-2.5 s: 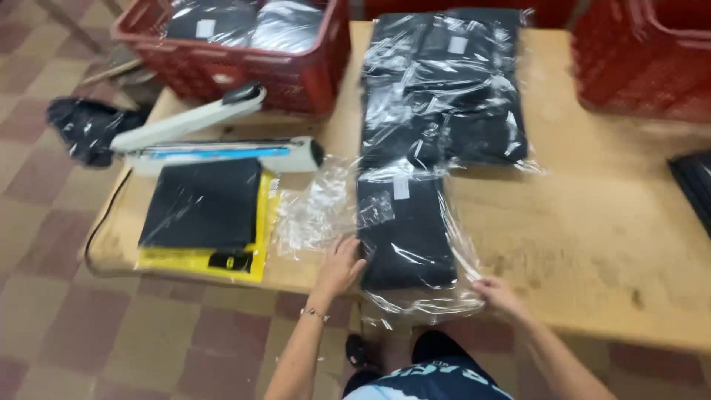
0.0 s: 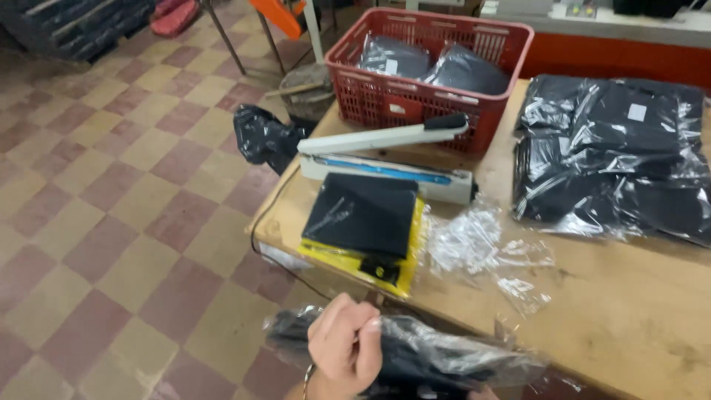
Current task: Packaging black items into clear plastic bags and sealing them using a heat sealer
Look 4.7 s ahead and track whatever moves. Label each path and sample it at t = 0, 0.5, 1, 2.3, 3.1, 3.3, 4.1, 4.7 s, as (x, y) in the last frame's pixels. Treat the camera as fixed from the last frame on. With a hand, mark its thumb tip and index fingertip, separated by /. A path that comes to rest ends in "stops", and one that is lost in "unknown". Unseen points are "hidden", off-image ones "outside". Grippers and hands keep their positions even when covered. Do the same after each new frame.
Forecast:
clear plastic bag of folded black items: (411, 356) (374, 246) (367, 225) (370, 225) stops
white heat sealer arm with black grip: (383, 136) (383, 136) (383, 136) (394, 161) (395, 158) (395, 155) (387, 151) (387, 150)
left hand: (371, 320)/(373, 316) (307, 184)/(315, 194) (331, 179)/(332, 188) (316, 166)/(304, 159) (323, 171)/(313, 159) (309, 185)/(302, 174) (315, 189)/(316, 195) (340, 173)/(340, 179)

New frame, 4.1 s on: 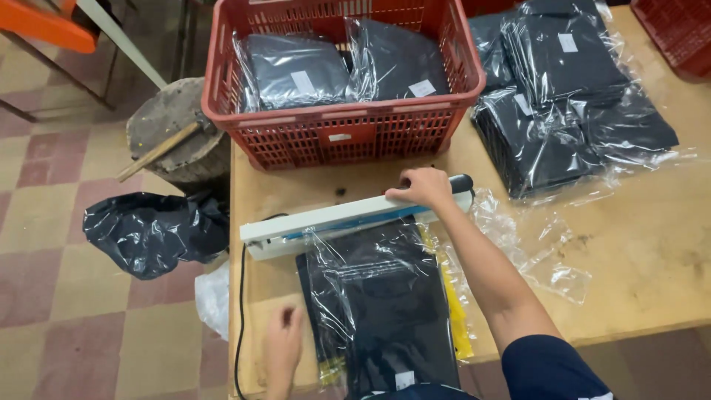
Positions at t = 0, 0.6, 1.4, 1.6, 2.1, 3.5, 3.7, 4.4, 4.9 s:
clear plastic bag of folded black items: (394, 317) (392, 314) (390, 319) (387, 321) (382, 319) (386, 299) (378, 295) stops
white heat sealer arm with black grip: (358, 209) (358, 208) (375, 193) stops
left hand: (299, 310)/(300, 310) (313, 264)/(317, 270) (310, 248)/(306, 248) (294, 249)/(299, 252) (281, 243)/(279, 244) (300, 209)/(298, 209) (286, 212)/(288, 209) (287, 218)/(289, 214) (357, 206)/(357, 197)
right hand: (385, 193)/(405, 187) (386, 192)/(403, 187) (413, 229)/(412, 230) (422, 224)/(426, 222) (421, 213)/(422, 209) (425, 187)/(432, 185) (406, 181)/(413, 173) (407, 176)/(409, 178) (415, 176)/(410, 174)

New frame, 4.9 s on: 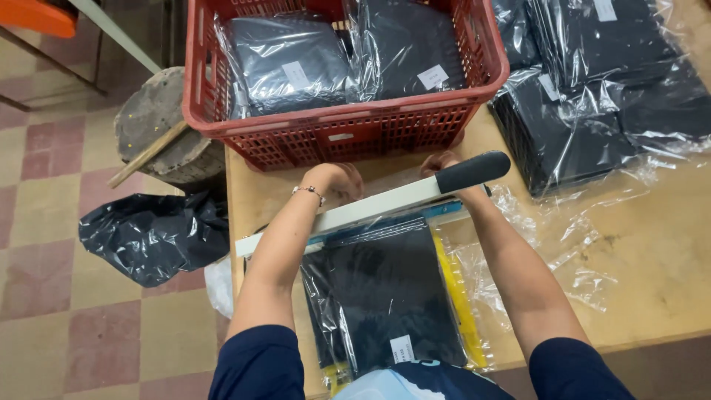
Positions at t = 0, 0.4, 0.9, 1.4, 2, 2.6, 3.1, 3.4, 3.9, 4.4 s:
white heat sealer arm with black grip: (375, 206) (375, 206) (369, 215) (369, 216) (372, 214) (370, 214) (366, 216) stops
left hand: (361, 208)/(360, 196) (355, 193)/(356, 199) (358, 196)/(354, 195) (356, 194)/(356, 193) (338, 306)/(317, 307) (367, 308)/(345, 297) (365, 305)/(345, 294) (364, 306)/(341, 291) (376, 306)/(346, 292) (374, 308)/(346, 295)
right hand: (423, 172)/(417, 169) (479, 124)/(473, 128) (407, 194)/(430, 190) (407, 197)/(430, 194) (406, 197)/(428, 192) stops

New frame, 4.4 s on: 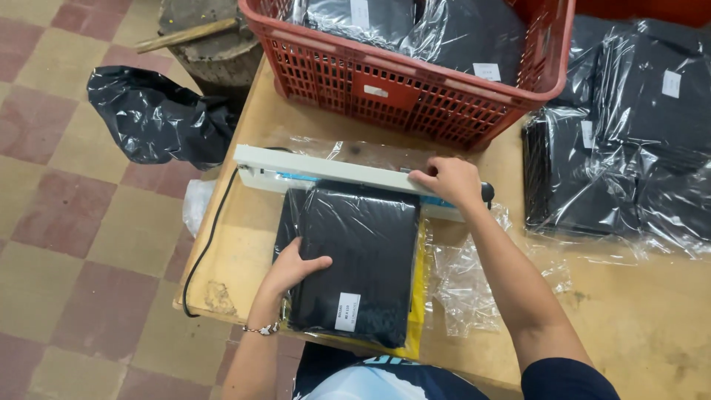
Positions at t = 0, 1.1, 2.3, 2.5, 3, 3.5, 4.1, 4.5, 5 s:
clear plastic bag of folded black items: (355, 264) (356, 266) (350, 283) (349, 283) (337, 293) (335, 303) (341, 297) (343, 299) (348, 287)
white heat sealer arm with black grip: (364, 176) (365, 176) (383, 162) stops
left hand: (337, 261)/(315, 241) (336, 257)/(316, 240) (324, 244)/(307, 233) (314, 192)/(312, 192) (282, 185)/(288, 203) (397, 200)/(383, 197) (403, 195)/(388, 191) (423, 204)/(405, 201) (335, 166)/(329, 169)
right hand: (410, 174)/(429, 178) (410, 173)/(430, 179) (403, 213)/(420, 217) (393, 211)/(406, 214) (426, 208)/(417, 208) (402, 214)/(394, 213) (387, 230)/(385, 226) (394, 227)/(383, 231) (411, 217)/(402, 220)

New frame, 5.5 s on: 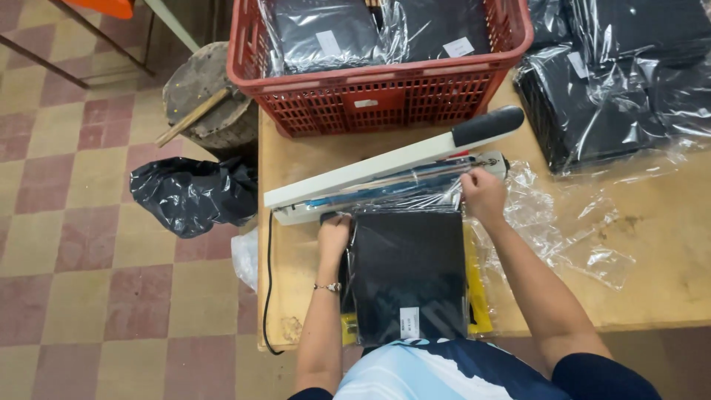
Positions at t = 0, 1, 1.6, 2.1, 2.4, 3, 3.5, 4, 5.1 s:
clear plastic bag of folded black items: (408, 276) (408, 268) (407, 267) (405, 262) (405, 267) (398, 262) stops
white heat sealer arm with black grip: (394, 159) (394, 159) (394, 159) (394, 159) (394, 159) (394, 159) (391, 174) (385, 179) (381, 181)
left hand: (350, 215)/(352, 220) (339, 182)/(337, 180) (331, 176)/(335, 176) (322, 178)/(322, 175) (318, 171)/(318, 171) (328, 171)/(330, 176) (331, 175)/(328, 179) (329, 172)/(329, 175) (387, 257)/(365, 246)
right hand: (461, 175)/(465, 183) (470, 160)/(474, 174) (460, 161)/(465, 168) (437, 145)/(438, 146) (438, 142)/(442, 146) (564, 67)/(547, 77) (414, 157)/(436, 153) (414, 163)/(436, 158) (411, 168)/(430, 162)

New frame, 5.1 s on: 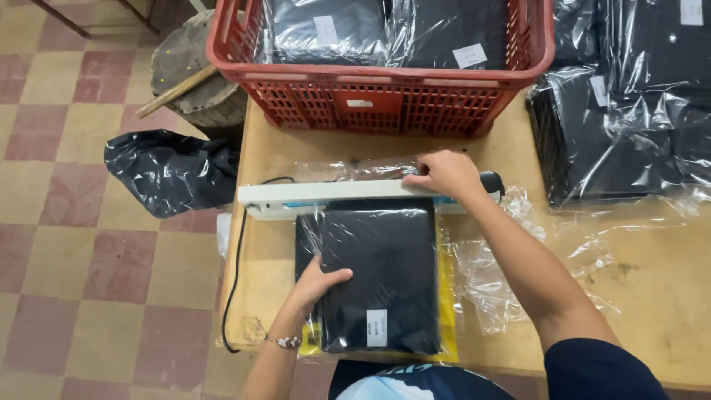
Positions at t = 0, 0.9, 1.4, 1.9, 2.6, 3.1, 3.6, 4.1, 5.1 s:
clear plastic bag of folded black items: (379, 280) (378, 281) (378, 282) (379, 284) (378, 283) (381, 281) (376, 286) (222, 254) (318, 16)
left hand: (362, 275)/(342, 256) (352, 268)/(335, 256) (357, 266)/(326, 256) (351, 266)/(341, 260) (348, 264)/(335, 254) (359, 268)/(347, 255) (353, 288)/(342, 273) (188, 285)/(160, 261) outside
right hand: (402, 180)/(425, 176) (399, 184)/(425, 179) (400, 183)/(425, 179) (398, 184)/(426, 179) (399, 183)/(425, 175) (399, 181)/(425, 174) (398, 178)/(428, 169) (398, 158)/(417, 161) (417, 196)/(450, 155)

